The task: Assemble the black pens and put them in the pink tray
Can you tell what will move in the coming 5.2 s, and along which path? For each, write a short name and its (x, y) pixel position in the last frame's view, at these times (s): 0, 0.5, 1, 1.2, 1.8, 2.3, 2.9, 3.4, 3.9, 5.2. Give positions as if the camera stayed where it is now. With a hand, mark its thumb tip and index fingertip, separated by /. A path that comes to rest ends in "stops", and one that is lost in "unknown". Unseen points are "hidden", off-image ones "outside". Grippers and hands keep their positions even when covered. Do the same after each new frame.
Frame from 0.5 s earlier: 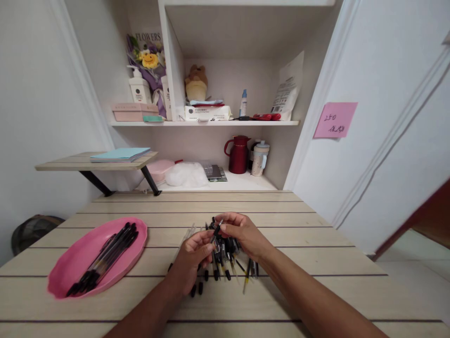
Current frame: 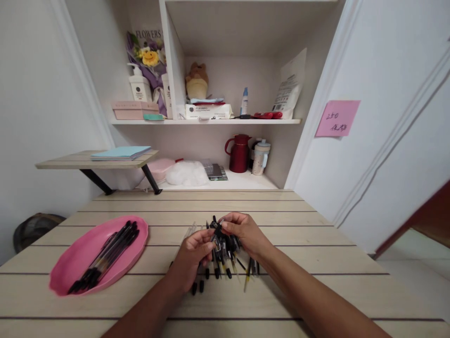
black gel pen: (212, 238) (204, 240) (199, 241) (200, 241) (204, 239) (204, 240) (189, 231) (99, 242) (87, 267) (101, 252)
clear pen cap with black clip: hidden hidden (242, 230) (243, 227) (220, 210) (215, 221) (204, 214) (116, 228) hidden hidden
clear pen barrel: hidden hidden hidden hidden hidden hidden hidden (179, 252) (179, 252) (185, 239)
left hand: (215, 244)/(216, 234) (208, 239)/(210, 230) (204, 236)/(207, 229) (206, 238)/(208, 229) (211, 243)/(213, 236) (211, 240)/(213, 242) (196, 228)/(200, 223) (107, 241)/(110, 242) (132, 221)/(134, 214) (180, 237)/(183, 237)
right hand: (223, 226)/(223, 225) (237, 214)/(239, 218) (249, 239)/(243, 230) (247, 234)/(246, 233) (215, 214)/(215, 210) (211, 224)/(211, 223) (211, 222)/(211, 217) (219, 215)/(219, 220) (231, 211)/(231, 214) (234, 231)/(235, 232)

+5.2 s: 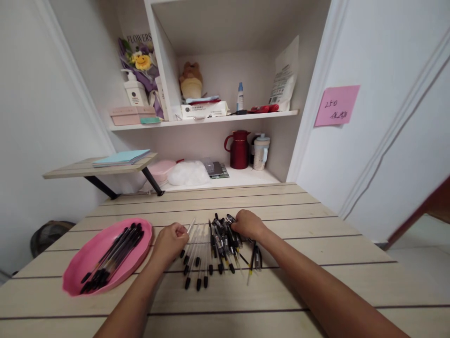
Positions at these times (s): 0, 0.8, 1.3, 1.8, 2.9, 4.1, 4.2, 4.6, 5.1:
clear pen barrel: (188, 238) (200, 241) (201, 240) (201, 241) (197, 227) (184, 225) (183, 224) (185, 225) (181, 224)
black ink refill: (233, 231) (229, 200) (230, 200) (231, 199) (197, 217) (184, 216) stops
black pen grip sleeve: hidden hidden hidden hidden hidden hidden hidden (216, 251) (214, 234)
left hand: (183, 236)/(185, 236) (206, 240)/(204, 238) (207, 239)/(204, 238) (208, 238)/(203, 236) (201, 228)/(201, 221) (186, 225)/(187, 218) (186, 225)/(187, 218) (188, 226)/(190, 219) (185, 224)/(187, 218)
right hand: (236, 227)/(237, 228) (234, 192)/(236, 196) (234, 192)/(237, 197) (234, 192)/(236, 196) (237, 222)/(240, 223) (217, 248)/(210, 245) (219, 249)/(214, 249) (220, 259)/(219, 254) (216, 240)/(215, 228)

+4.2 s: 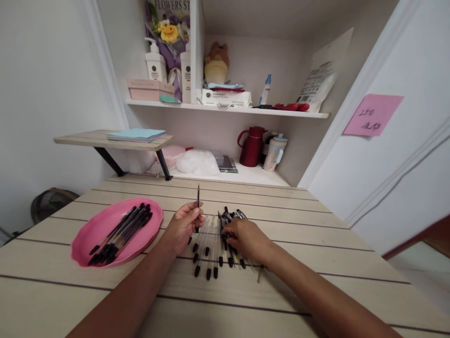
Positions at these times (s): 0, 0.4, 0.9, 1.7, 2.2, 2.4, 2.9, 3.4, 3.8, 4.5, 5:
clear pen barrel: (198, 211) (200, 212) (196, 210) (214, 228) (213, 229) (213, 230) (214, 227) (203, 223) (204, 226) stops
black ink refill: (198, 202) (201, 202) (198, 201) (220, 223) (219, 225) hidden hidden hidden hidden hidden hidden
black pen grip sleeve: hidden (226, 243) (229, 226) (235, 206) (228, 218) (224, 221) (220, 212) (208, 206) (210, 210) stops
left hand: (200, 212)/(201, 205) (203, 213)/(204, 207) (199, 211)/(201, 205) (221, 231)/(222, 230) (220, 228)/(223, 226) (220, 228)/(223, 226) (220, 227)/(218, 225) (207, 214)/(213, 211) (209, 217)/(213, 221) (206, 217)/(211, 218) (206, 216)/(210, 220)
right hand: (230, 241)/(224, 240) (230, 252)/(229, 246) (231, 232)/(230, 220) (238, 206)/(239, 202) (231, 214)/(229, 213) (228, 217)/(227, 219) (238, 210)/(238, 208) (252, 217)/(252, 221) (252, 222)/(256, 228) (252, 227)/(254, 232) (250, 237)/(245, 237)

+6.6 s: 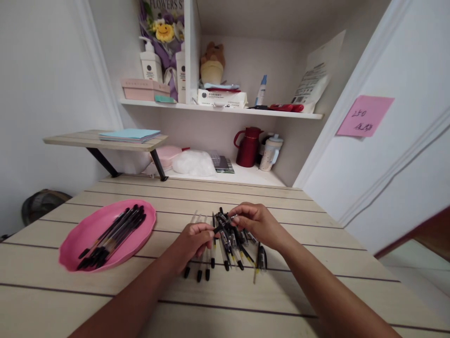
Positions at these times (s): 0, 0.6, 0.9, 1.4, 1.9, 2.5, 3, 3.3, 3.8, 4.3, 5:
small silver pen tip: (231, 217) (226, 226) (224, 227) (228, 216) (225, 228) (224, 227) (223, 227) (225, 226) (224, 225) (219, 221) (217, 217)
left hand: (215, 233)/(219, 236) (216, 235)/(219, 239) (216, 234)/(220, 240) (213, 230)/(218, 231) (215, 235)/(221, 238) (213, 234)/(221, 232) (213, 234)/(220, 231) (212, 234)/(218, 229) (211, 233)/(218, 230) (210, 229)/(212, 232) (209, 226)/(213, 227)
right hand: (234, 221)/(229, 218) (227, 230)/(225, 226) (225, 227)/(225, 225) (230, 219)/(232, 222) (230, 228)/(226, 231) (226, 225)/(229, 235) (225, 227)/(230, 236) (226, 229)/(225, 229) (226, 229)/(225, 226) (231, 224)/(230, 226) (221, 238)/(229, 237)

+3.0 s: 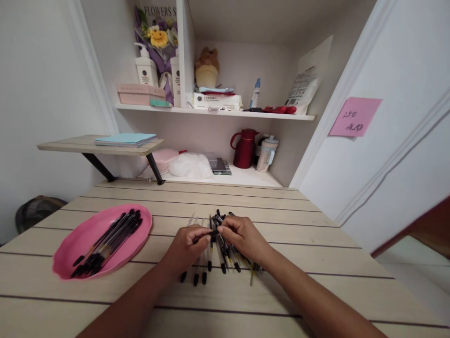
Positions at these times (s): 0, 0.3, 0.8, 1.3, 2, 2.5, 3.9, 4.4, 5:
clear pen barrel: (203, 236) (204, 235) (202, 235) (198, 234) (198, 234) (195, 230) (199, 234) stops
black pen grip sleeve: (214, 232) (215, 231) (213, 231) (209, 227) (208, 225) (204, 218) (210, 228) hidden hidden
small silver pen tip: (219, 230) (221, 228) (220, 228) (215, 224) (213, 220) (209, 212) (217, 225) hidden hidden
clear pen cap with black clip: hidden hidden hidden hidden hidden (224, 237) (224, 221) stops
left hand: (209, 238)/(217, 234) (209, 237)/(215, 232) (208, 236)/(215, 233) (206, 233)/(209, 235) (206, 229)/(210, 229) (201, 224)/(205, 225) (205, 234)/(212, 233) (206, 237)/(216, 232) (209, 236)/(218, 235)
right hand: (222, 230)/(226, 239) (222, 231)/(222, 231) (223, 232)/(221, 229) (227, 227)/(227, 228) (218, 240)/(226, 240) (220, 241)/(226, 240) (227, 225)/(221, 221) (221, 222)/(219, 219) (221, 223)/(220, 221)

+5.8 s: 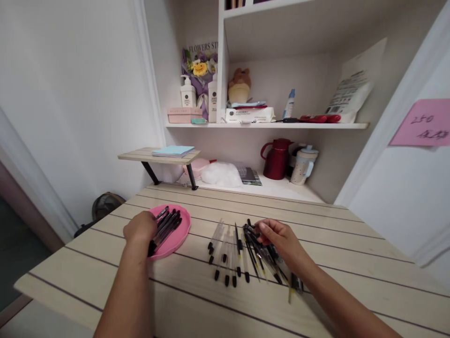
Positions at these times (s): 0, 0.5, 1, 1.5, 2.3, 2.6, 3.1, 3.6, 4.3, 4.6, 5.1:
clear pen barrel: (215, 235) (215, 235) (223, 224) (220, 232) (216, 233) (217, 229) (232, 230) (233, 229) (237, 226) (239, 225) (251, 229)
black ink refill: hidden hidden hidden hidden hidden (243, 238) (247, 218) (247, 221) (241, 217) (241, 216) (242, 221)
left hand: (156, 223)/(156, 224) (158, 221)/(158, 225) (219, 235)/(223, 230) (212, 236)/(214, 231) (212, 234)/(213, 233) (213, 233)/(215, 229) (225, 234)/(229, 230) (226, 232)/(230, 230) (233, 230)/(232, 225) (232, 230)/(232, 225) (239, 230)/(240, 230)
right hand: (261, 224)/(255, 228) (263, 220)/(259, 225) (258, 227)/(255, 231) (251, 234)/(249, 237) (246, 246)/(241, 239) (245, 237)/(240, 234) (250, 220)/(248, 215) (248, 221)/(247, 218) (243, 214)/(244, 216) (241, 215)/(243, 219) (251, 207)/(241, 212)

